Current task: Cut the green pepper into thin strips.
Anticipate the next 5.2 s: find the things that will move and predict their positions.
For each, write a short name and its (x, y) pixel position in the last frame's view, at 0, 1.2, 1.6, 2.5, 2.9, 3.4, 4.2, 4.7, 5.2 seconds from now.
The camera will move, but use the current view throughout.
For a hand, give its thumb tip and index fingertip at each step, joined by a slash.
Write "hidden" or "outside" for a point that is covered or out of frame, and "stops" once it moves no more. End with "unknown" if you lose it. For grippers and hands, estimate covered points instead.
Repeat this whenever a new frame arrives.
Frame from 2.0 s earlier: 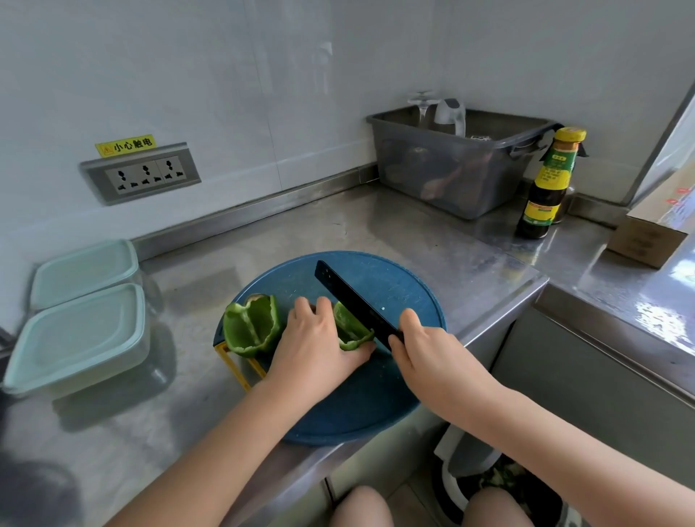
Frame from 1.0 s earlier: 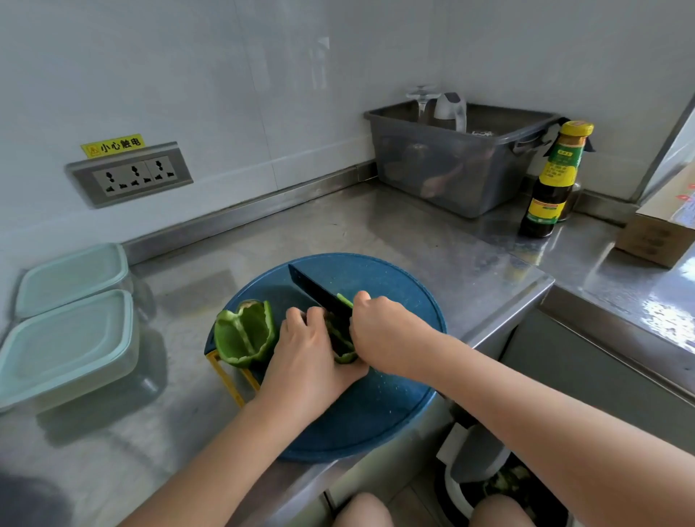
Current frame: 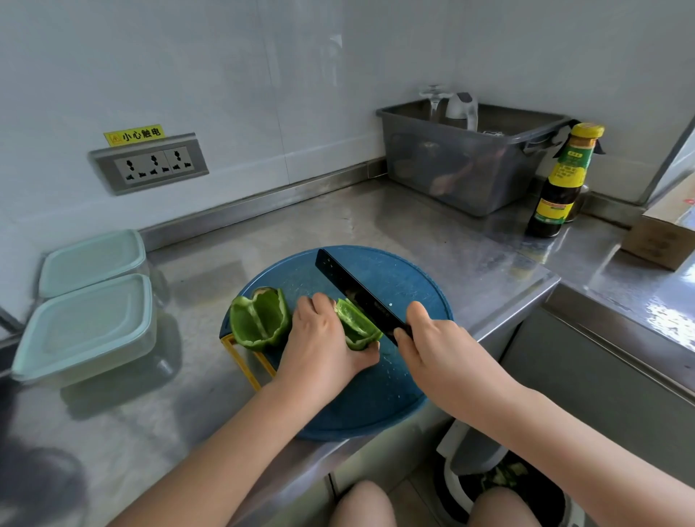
black kitchen knife: (367, 303) (352, 300) (367, 307) (365, 319) (359, 318) (339, 303) (358, 314) (357, 325) (351, 319)
green pepper half: (354, 326) (346, 335) (347, 334) (345, 332) (346, 334) (344, 339) stops
left hand: (380, 342)/(334, 301) (375, 351)/(325, 316) (373, 352)/(328, 315) (371, 350)/(327, 319) (371, 349)/(329, 317) (365, 357)/(332, 310) (370, 366)/(322, 326) (372, 364)/(322, 326) (372, 361)/(328, 321)
right hand: (391, 324)/(413, 336) (377, 301)/(383, 315) (390, 324)/(415, 342) (390, 342)/(409, 350) (384, 337)/(399, 345) (366, 319)/(363, 317) (381, 329)/(405, 348) (386, 352)/(404, 360) (380, 337)/(393, 346)

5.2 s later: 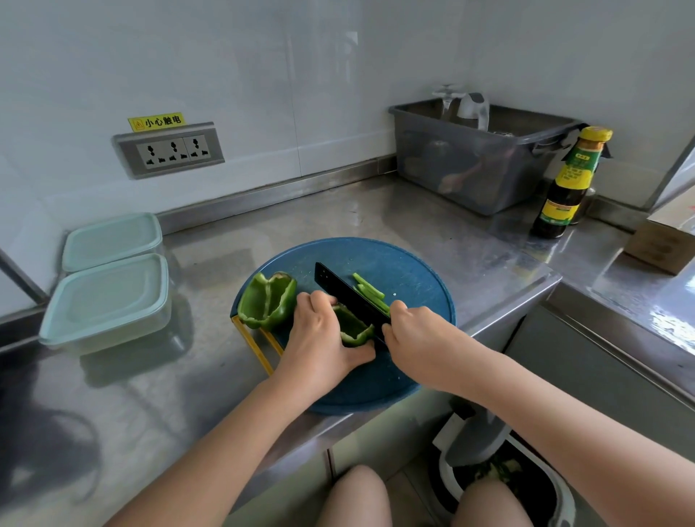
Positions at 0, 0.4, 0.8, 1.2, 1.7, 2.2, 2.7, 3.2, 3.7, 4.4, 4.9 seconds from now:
black kitchen knife: (357, 304) (364, 298) (370, 292) (359, 304) (358, 300) (355, 309) (325, 286) (363, 289) (353, 300) (345, 308) (356, 291)
green pepper half: (351, 326) (342, 324) (342, 323) (342, 325) (344, 323) (342, 326) (336, 328) (340, 326) stops
left hand: (375, 345)/(335, 306) (367, 346)/(330, 299) (370, 338)/(327, 290) (373, 345)/(324, 299) (373, 341)/(325, 298) (368, 341)/(324, 302) (360, 346)/(328, 293) (372, 342)/(323, 290) (373, 350)/(317, 314) (366, 345)/(319, 314) (369, 345)/(329, 284)

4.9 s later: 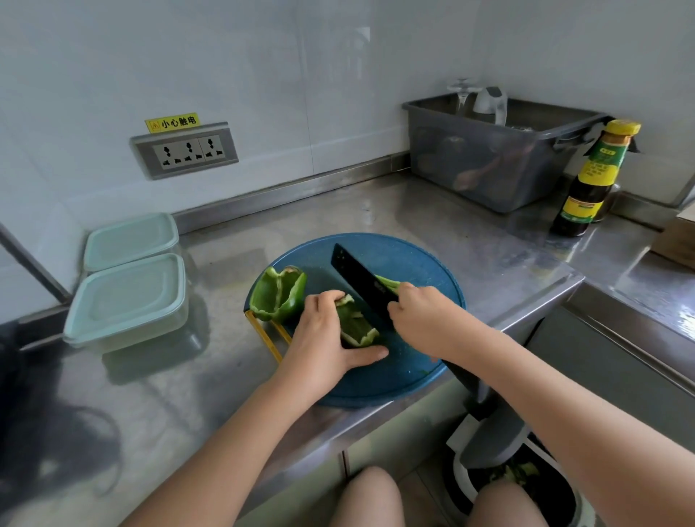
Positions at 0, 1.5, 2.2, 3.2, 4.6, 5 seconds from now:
black kitchen knife: (371, 291) (373, 299) (361, 310) (361, 312) (364, 308) (366, 316)
left hand: (386, 346)/(344, 284) (378, 356)/(336, 302) (382, 352)/(337, 312) (380, 344)/(334, 319) (391, 356)/(332, 331) (390, 359)/(330, 332)
right hand: (396, 300)/(404, 314) (395, 327)/(412, 345) (392, 347)/(406, 353) (387, 335)/(392, 339) (388, 333)/(406, 350) (390, 344)/(409, 358)

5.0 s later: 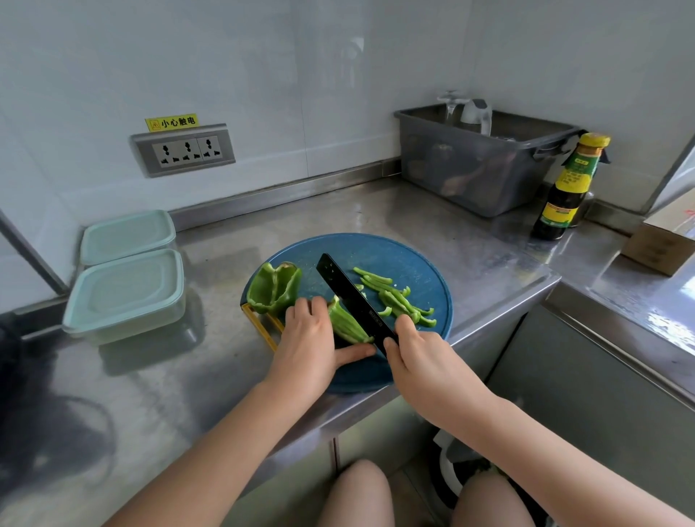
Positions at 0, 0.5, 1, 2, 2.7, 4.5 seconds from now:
black kitchen knife: (359, 309) (353, 307) (342, 310) (368, 294) (362, 307) (360, 300)
left hand: (381, 349)/(324, 325) (377, 343)/(326, 312) (367, 341)/(328, 310) (334, 312)/(327, 304) (338, 304)/(332, 312) (338, 302)/(330, 303)
right hand: (381, 335)/(399, 348) (374, 328)/(390, 341) (371, 326)/(368, 323) (388, 313)/(398, 330) (381, 336)/(398, 349) (378, 325)/(390, 342)

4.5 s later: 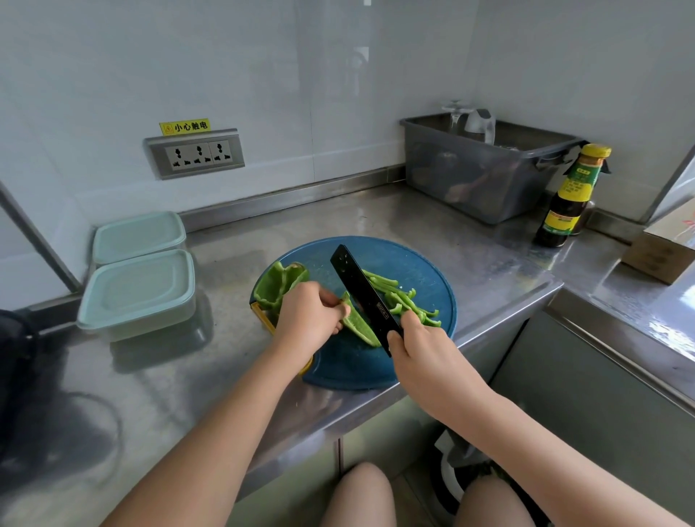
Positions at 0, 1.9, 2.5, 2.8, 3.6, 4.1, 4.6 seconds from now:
black kitchen knife: (369, 302) (361, 305) (358, 307) (354, 311) (345, 304) (336, 287) (349, 303)
green pepper half: (358, 323) (350, 320) (352, 325) (351, 328) (356, 321) (350, 318) (345, 316)
left hand: (346, 304)/(339, 305) (334, 295)/(333, 313) (337, 311)/(337, 327) (335, 316)/(336, 327) (323, 314)/(336, 332) (335, 320)/(336, 338) (332, 317)/(331, 335)
right hand: (386, 326)/(398, 343) (385, 340)/(383, 348) (380, 327)/(386, 338) (381, 347)/(386, 349) (371, 351)/(364, 338) (347, 322)/(348, 320) (373, 351)/(369, 351)

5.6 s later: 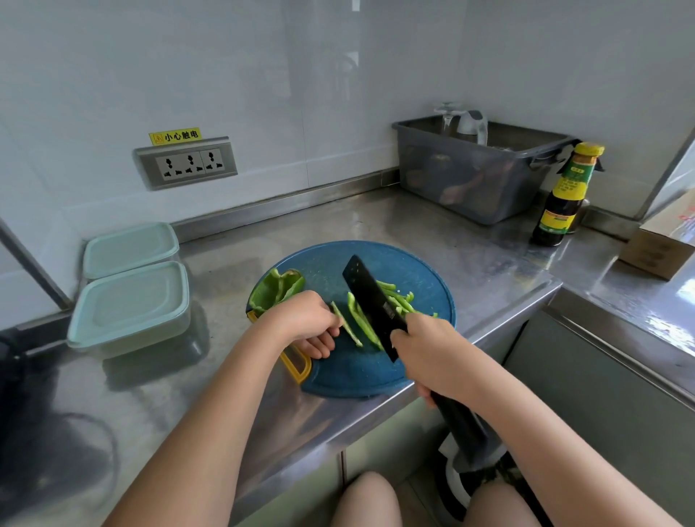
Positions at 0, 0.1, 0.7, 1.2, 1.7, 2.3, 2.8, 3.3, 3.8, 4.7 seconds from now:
black kitchen knife: (376, 308) (383, 291) (366, 303) (363, 297) (346, 339) (367, 319) (349, 310) (339, 310) stops
green pepper half: (346, 325) (347, 325) (350, 331) (350, 327) (365, 302) stops
green pepper half: (276, 290) (276, 290) (276, 290) (276, 290) (275, 293) (299, 292) (306, 320) (312, 323) (318, 315) (310, 319)
left hand: (338, 317)/(335, 336) (338, 307)/(334, 324) (350, 307)/(334, 307) (348, 305)/(327, 313) (280, 248)/(268, 242) (306, 323)/(292, 261) (320, 349)/(299, 291) (336, 353)/(308, 298) (339, 347)/(321, 283) (339, 353)/(308, 292)
right hand: (398, 331)/(405, 350) (406, 317)/(410, 332) (385, 326)/(388, 332) (391, 316)/(403, 333) (374, 364)/(376, 376) (393, 352)/(392, 365) (368, 335)/(383, 355) (358, 331)/(373, 351) (365, 333)/(369, 348) (369, 366)/(384, 354)

